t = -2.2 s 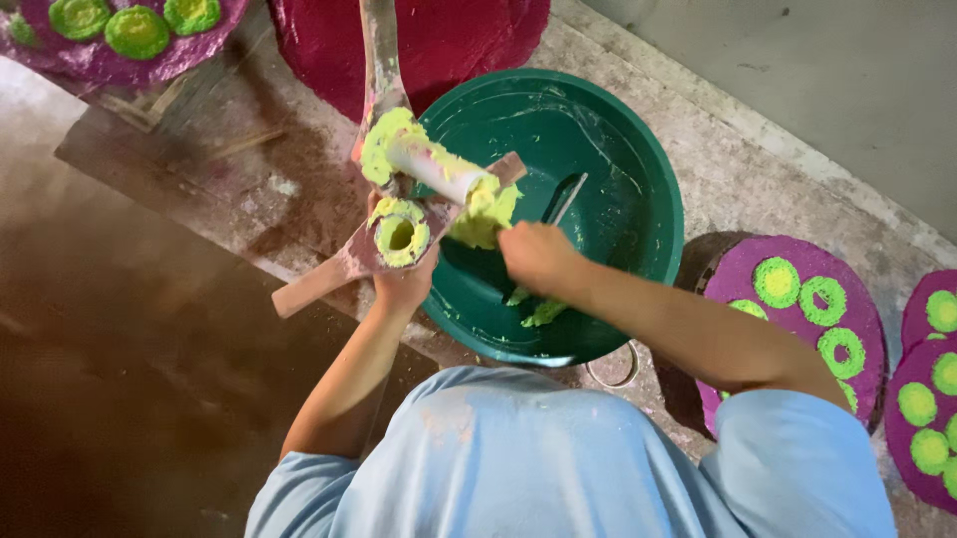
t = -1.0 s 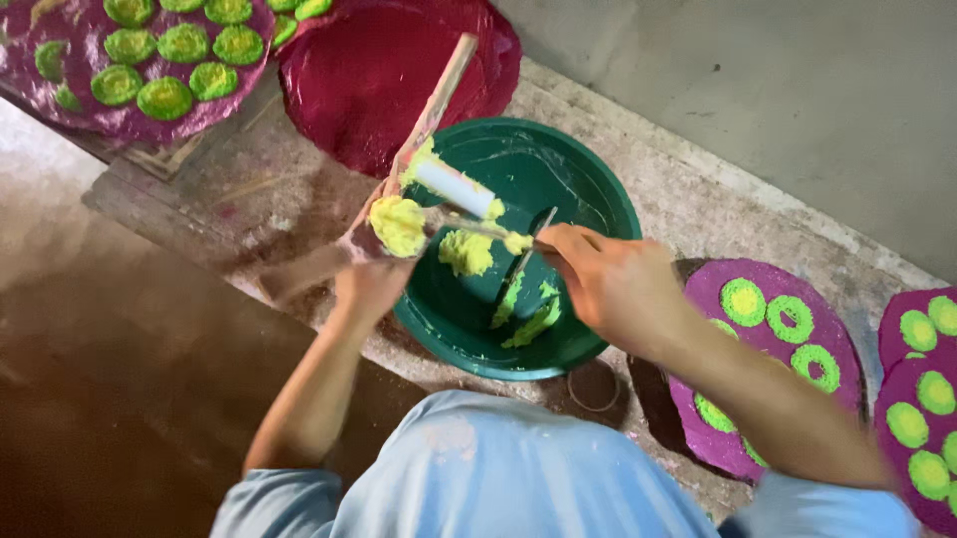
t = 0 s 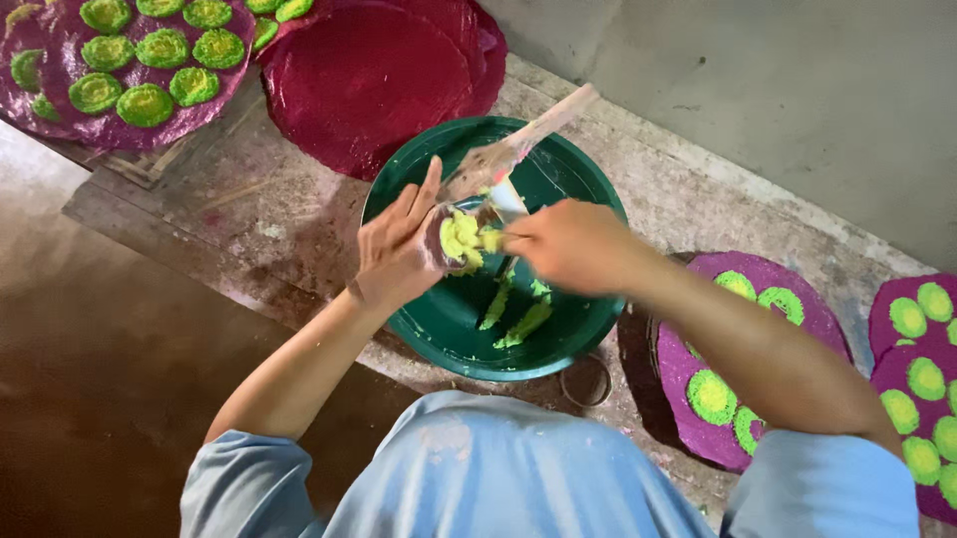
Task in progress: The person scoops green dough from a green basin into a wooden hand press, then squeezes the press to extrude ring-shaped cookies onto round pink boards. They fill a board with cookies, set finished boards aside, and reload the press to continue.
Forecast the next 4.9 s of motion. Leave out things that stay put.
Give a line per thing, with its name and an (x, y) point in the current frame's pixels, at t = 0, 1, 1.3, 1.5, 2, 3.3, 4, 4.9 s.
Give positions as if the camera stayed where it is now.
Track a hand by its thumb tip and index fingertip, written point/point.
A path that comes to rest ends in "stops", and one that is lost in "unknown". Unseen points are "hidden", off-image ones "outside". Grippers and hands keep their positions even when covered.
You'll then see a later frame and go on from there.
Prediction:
wooden hand press with yellow dough: (456, 209) (403, 186) (367, 166) (367, 160) (457, 247) (956, 518) (848, 433) (848, 369)
wooden spatula with yellow dough: (498, 239) (434, 193) (453, 211) (440, 217) hidden (526, 293) stops
left hand: (457, 240)/(431, 167) (419, 197)/(402, 155) (408, 187)/(384, 145) (408, 175)/(375, 128) (464, 298)/(474, 262) (902, 416)/outside (777, 314)/(798, 319) (805, 261)/(828, 270)
right hand: (519, 256)/(513, 251) (482, 237)/(456, 192) (483, 250)/(467, 215) (471, 244)/(456, 213) (539, 234)/(502, 205) outside (897, 494)/(838, 508) (879, 423)/(830, 439)

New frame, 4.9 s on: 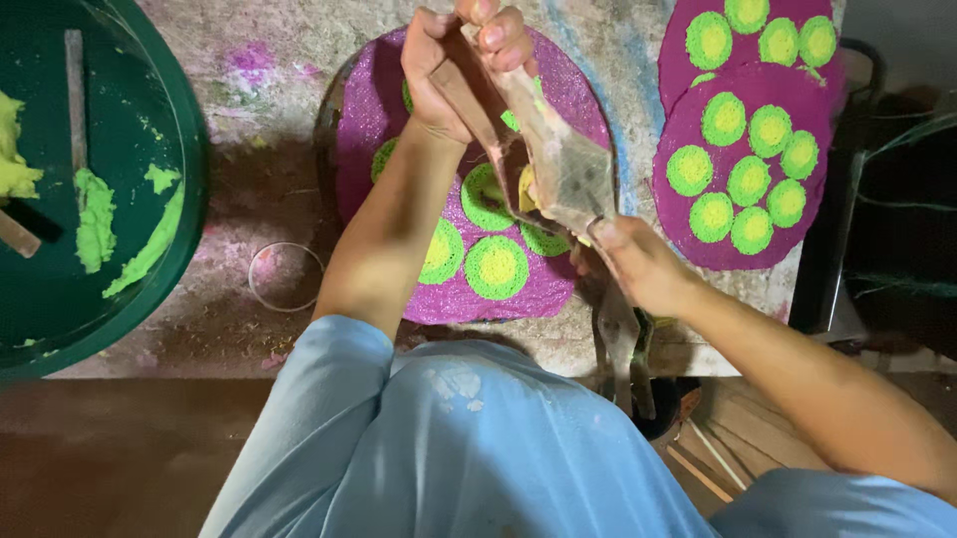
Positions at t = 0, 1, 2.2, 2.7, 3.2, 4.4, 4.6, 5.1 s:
wooden hand press with yellow dough: (556, 173) (609, 209) (609, 98) (558, 51) outside (573, 6) stops
purple mesh mat with eight green cookies: (473, 176) (473, 176) (473, 176) (473, 176) (473, 176) (507, 246) (524, 254) outside
left hand: (449, 16)/(477, 23) (542, 67)/(565, 80) outside outside unknown
right hand: (606, 227)/(576, 253) (663, 261)/(634, 297) (664, 143)/(623, 174) (613, 98)/(599, 144) (623, 37)/(597, 44) (610, 172)/(610, 160) (620, 169)/(628, 162) (929, 278)/(934, 276)

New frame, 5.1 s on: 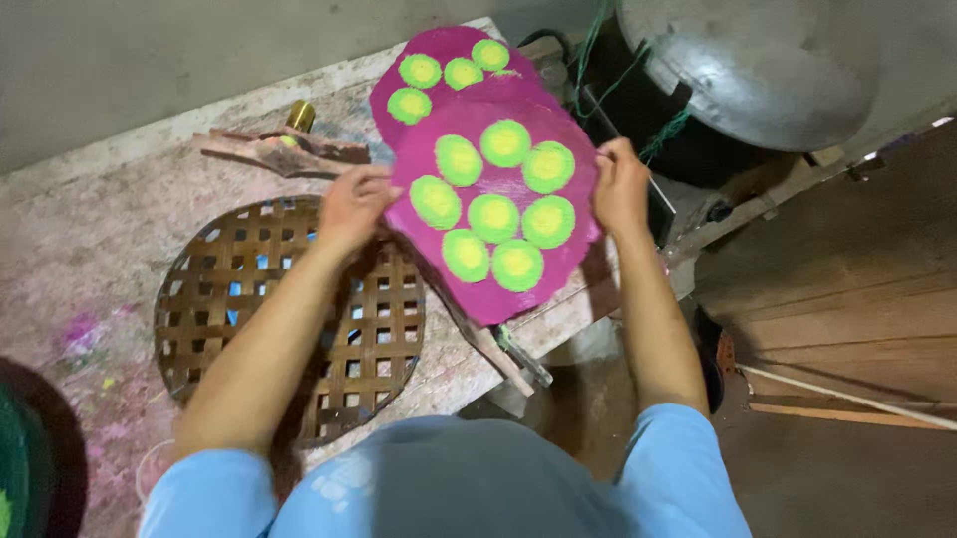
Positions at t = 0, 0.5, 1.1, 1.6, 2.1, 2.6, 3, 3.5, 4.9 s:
purple mesh mat with eight green cookies: (493, 202) (540, 216) (476, 248) stops
round reddish-pink mesh mat: hidden hidden hidden hidden outside outside outside outside (265, 326)
left hand: (408, 184)/(400, 162) (423, 211)/(418, 187) (191, 501)/(153, 489) outside outside outside outside outside (128, 474)/(122, 478)
right hand: (594, 140)/(595, 137) (611, 197)/(620, 176) (370, 231)/(363, 205) (191, 396)/(160, 378) (62, 440)/(44, 430) (92, 415)/(88, 405) (8, 463)/outside outside (274, 174)/(279, 129)

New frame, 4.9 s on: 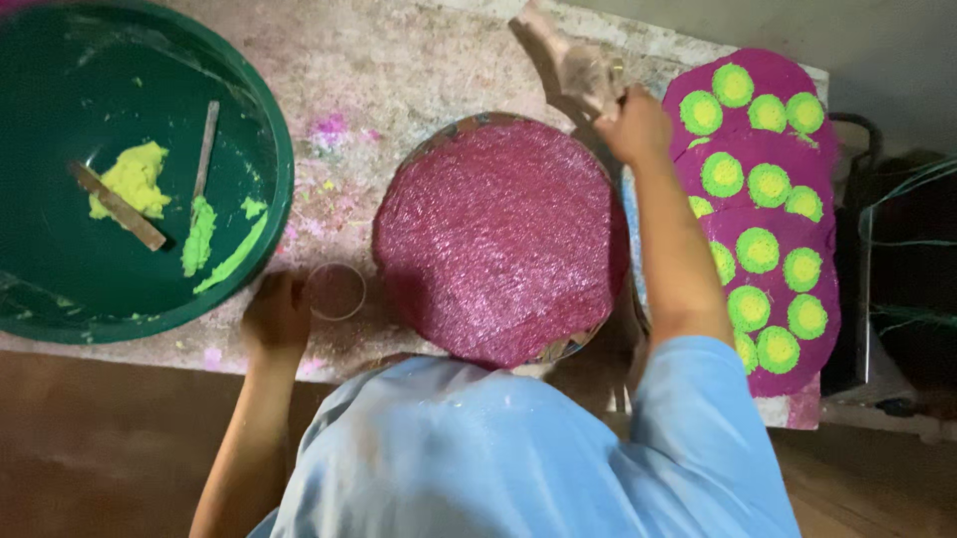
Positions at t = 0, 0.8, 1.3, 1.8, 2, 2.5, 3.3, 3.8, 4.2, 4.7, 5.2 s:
wooden hand press with yellow dough: (583, 72) (505, 253) (452, 245) (467, 234) (448, 242) (594, 260) (589, 250) (335, 463) (110, 354) (54, 169) (35, 192)
wooden spatula with yellow dough: (117, 206) (117, 206) (117, 206) (117, 206) (117, 206) (117, 206) (117, 206) (117, 206) (117, 206) (117, 196) (154, 232)
thin white ring mold: (335, 291) (428, 278) (428, 278) (428, 278) (428, 278) (436, 274) (469, 218) stops
left hand: (314, 272)/(306, 271) (359, 180)/(420, 166) (294, 157)/(339, 182) (326, 140)/(362, 171) (304, 145)/(344, 180) (441, 298)/(431, 217) (471, 281)/(481, 199) (275, 459)/(315, 425) outside (2, 238)/(8, 207) outside
right hand: (583, 111)/(619, 73) (552, 295)/(529, 325) (473, 275)/(501, 332) (484, 265)/(502, 273) (467, 271)/(477, 278) (609, 314)/(587, 337) (573, 338)/(578, 351) (334, 470)/(345, 399) (151, 378)/(178, 337) (80, 213)/(78, 148) (190, 207)/(189, 191)

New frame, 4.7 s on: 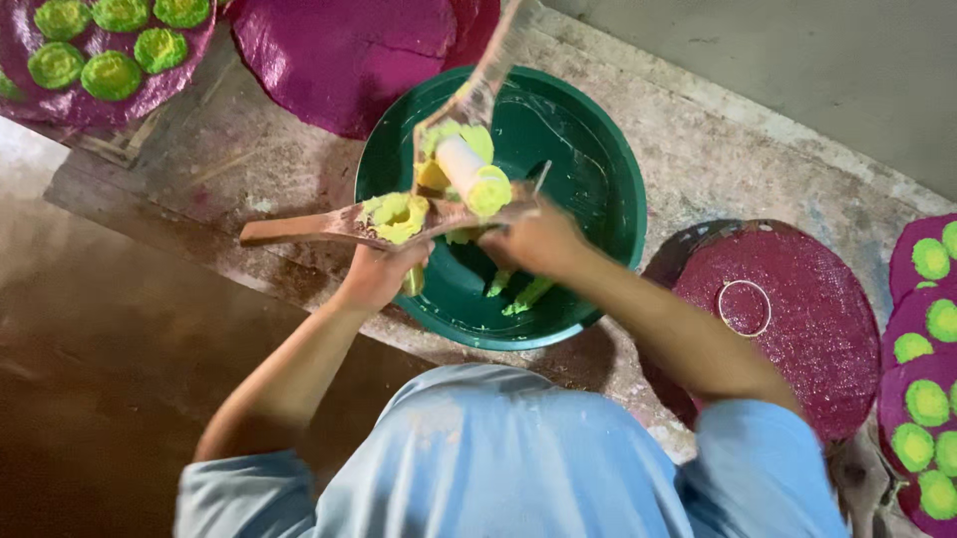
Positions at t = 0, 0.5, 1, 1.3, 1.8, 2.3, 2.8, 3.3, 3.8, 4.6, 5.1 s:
wooden hand press with yellow dough: (426, 187) (400, 196) (386, 176) (417, 191) (441, 200) (471, 191) (454, 180) (425, 165) (404, 161) (407, 112) (405, 100)
wooden spatula with yellow dough: (476, 221) (479, 254) (483, 284) (534, 236) (502, 231) (480, 215) (456, 198) (454, 191) (468, 182) (449, 223) (471, 202)
left hand: (435, 245)/(434, 219) (429, 217)/(406, 172) (419, 192)/(392, 150) (428, 226)/(416, 156) (444, 245)/(440, 207) (474, 237)/(475, 191) (451, 219)/(455, 163) (440, 200)/(432, 136) (415, 177)/(392, 120) (437, 153)/(416, 97) (425, 148)/(425, 106)
right hand: (486, 237)/(499, 186) (521, 243)/(517, 228) (515, 291)/(503, 286) (585, 248)/(556, 268) (567, 237)/(529, 211) (499, 233)/(494, 220) (485, 221)/(482, 205) (519, 209)/(503, 188) (562, 196)/(543, 181) (497, 249)/(479, 210) (520, 222)/(503, 184)

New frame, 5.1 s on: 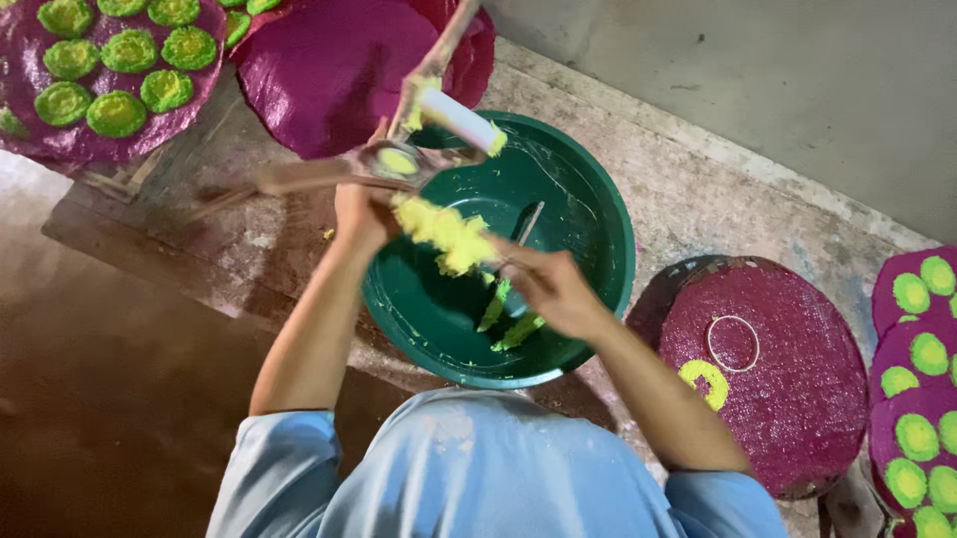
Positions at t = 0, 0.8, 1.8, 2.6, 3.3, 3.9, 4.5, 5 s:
wooden hand press with yellow dough: (404, 145) (412, 144) (353, 238) (742, 466) (856, 421) outside (954, 446) outside
wooden spatula with yellow dough: (467, 242) (468, 167) (446, 265) stops
round reddish-pink mesh mat: (763, 377) (763, 377) (763, 377) (763, 377) (763, 377) (786, 358) stops
thin white ring mold: (733, 344) (733, 344) (733, 344) (733, 344) (733, 344) (733, 344) (659, 227) (719, 357)
left hand: (422, 189)/(423, 150) (436, 198)/(436, 182) (384, 303)/(368, 247) (713, 477)/(710, 441) (782, 372)/(791, 323) (697, 352)/(709, 322) (643, 235)/(648, 228) (696, 374)/(702, 369)
right hand: (514, 262)/(497, 225) (501, 208)/(492, 173) (468, 234)/(444, 222) outside/(842, 501) outside/(821, 464) (885, 522)/(867, 458) (863, 511)/(866, 455) (882, 524)/(876, 465)

